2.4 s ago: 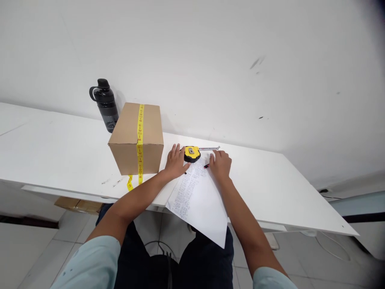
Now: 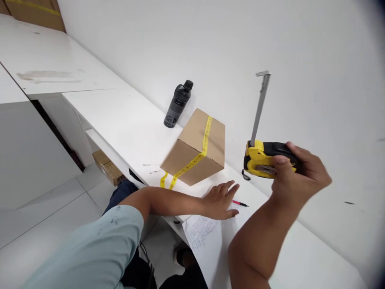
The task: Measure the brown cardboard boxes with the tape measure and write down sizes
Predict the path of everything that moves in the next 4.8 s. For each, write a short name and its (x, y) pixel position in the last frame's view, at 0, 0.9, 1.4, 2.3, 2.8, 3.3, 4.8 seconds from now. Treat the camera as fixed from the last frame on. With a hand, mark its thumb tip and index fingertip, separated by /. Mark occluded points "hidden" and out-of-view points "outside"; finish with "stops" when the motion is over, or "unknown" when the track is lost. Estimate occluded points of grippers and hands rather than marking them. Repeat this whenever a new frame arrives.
yellow and black tape measure: (269, 159) (247, 159) (263, 164) (227, 153) (234, 160) (232, 160) (251, 145)
left hand: (243, 218)/(240, 187) (235, 215)/(239, 203) (224, 130)/(208, 144) (206, 122)/(198, 123) (200, 123)/(196, 124) (201, 125)/(196, 125) (241, 128)/(231, 123)
right hand: (273, 154)/(286, 148) (252, 149)/(247, 153) (255, 150)/(240, 151) (246, 146)/(235, 145) (262, 149)/(244, 153) (257, 148)/(240, 152) (265, 133)/(259, 134)

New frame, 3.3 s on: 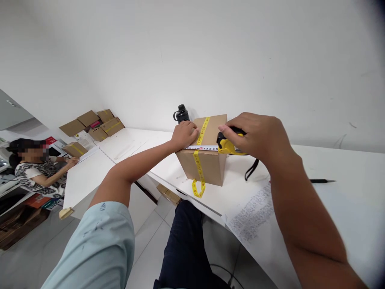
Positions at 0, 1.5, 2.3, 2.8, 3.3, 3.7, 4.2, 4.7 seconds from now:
yellow and black tape measure: (233, 140) (243, 118) (238, 124) (240, 123) (234, 125) (230, 138) (244, 157) (246, 160)
left hand: (197, 129)/(197, 130) (228, 110)/(227, 108) (231, 118)/(231, 119) (231, 118)/(232, 119) (229, 112)/(230, 120) (232, 124)/(232, 131) (229, 126)/(218, 139) (230, 125)/(219, 139)
right hand: (224, 125)/(224, 132) (243, 102)/(246, 104) (237, 114)/(239, 117) (234, 118)/(236, 117) (235, 112)/(233, 113) (228, 114)/(227, 115) (229, 133)/(239, 133) (228, 144)/(237, 146)

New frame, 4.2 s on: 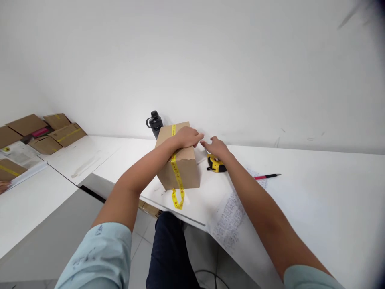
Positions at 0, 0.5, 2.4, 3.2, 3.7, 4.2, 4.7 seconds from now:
yellow and black tape measure: (217, 163) (219, 165) (192, 139) (208, 146) (234, 137) (248, 185) (202, 166)
brown cardboard box with yellow tape: (177, 157) (177, 157) (177, 157) (177, 157) (181, 157) (166, 159) (154, 167)
right hand: (202, 141)/(211, 141) (203, 151)/(210, 153) (184, 157)/(188, 143) (193, 175)/(185, 159) (222, 163)/(214, 139) (237, 196)/(228, 185) (208, 174)/(188, 177)

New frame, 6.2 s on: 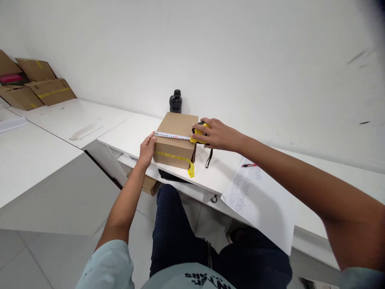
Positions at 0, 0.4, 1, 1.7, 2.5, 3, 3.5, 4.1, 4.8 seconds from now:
yellow and black tape measure: (202, 133) (187, 136) (187, 131) (189, 129) (187, 127) (189, 127) stops
red and black pen: (250, 165) (250, 165) (252, 162) (286, 174) (284, 173) (287, 172) (288, 173) (291, 172) (295, 175)
left hand: (155, 137)/(156, 132) (154, 138)/(155, 133) (154, 133)/(150, 128) (171, 126)/(167, 132) (168, 131)/(162, 134) (171, 131)/(163, 135) (158, 134)/(153, 131) (149, 171)/(148, 169) (172, 191)/(163, 185)
right hand: (204, 143)/(189, 137) (186, 145)/(178, 134) (252, 157)/(249, 150) (274, 161)/(266, 167) (263, 165)/(265, 174) (264, 165)/(265, 174) (265, 166)/(270, 175) (268, 165)/(273, 174) (272, 168)/(275, 177)

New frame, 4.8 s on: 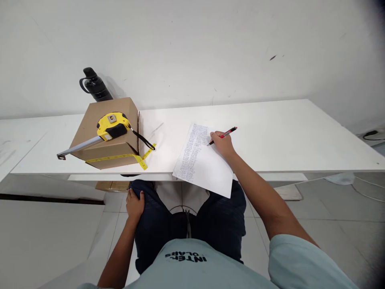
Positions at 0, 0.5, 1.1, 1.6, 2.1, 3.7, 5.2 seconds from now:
yellow and black tape measure: (113, 126) (113, 126) (116, 132) (117, 130) (120, 134) (147, 134) (135, 136)
brown cardboard box with yellow tape: (107, 134) (107, 134) (107, 134) (107, 134) (107, 134) (102, 160) (118, 155)
red and black pen: (223, 136) (221, 145) (195, 147) stops
left hand: (140, 191)/(130, 189) (130, 192)/(118, 186) (68, 158)/(77, 158) (70, 138)/(76, 139) (83, 142)/(80, 138) (77, 166)/(81, 155) (93, 130)/(91, 129)
right hand: (210, 134)/(213, 141) (212, 136)/(214, 144) (167, 123)/(168, 125) (108, 141)/(115, 120) (110, 146)/(113, 125) (142, 148)/(139, 124) (121, 156)/(116, 130)

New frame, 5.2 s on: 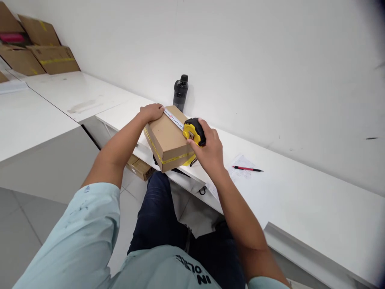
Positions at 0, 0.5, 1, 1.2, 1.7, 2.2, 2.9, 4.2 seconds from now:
yellow and black tape measure: (194, 132) (208, 144) (211, 149) (227, 139) (241, 153) (299, 136) (252, 134) (225, 129)
brown cardboard box with yellow tape: (170, 138) (173, 137) (172, 137) (173, 137) (162, 136) (183, 136) stops
left hand: (166, 110)/(163, 109) (166, 109)/(164, 108) (166, 105)/(161, 100) (165, 100)/(156, 97) (130, 116)/(139, 123) (153, 112)/(156, 111) (178, 145)/(175, 132) (177, 143)/(178, 132)
right hand: (188, 138)/(197, 118) (199, 152)/(212, 131) (203, 155)/(218, 135) (220, 143)/(242, 128) (265, 140)/(249, 140) (376, 107)/(314, 117) (297, 113)/(262, 123) (250, 114)/(230, 120)

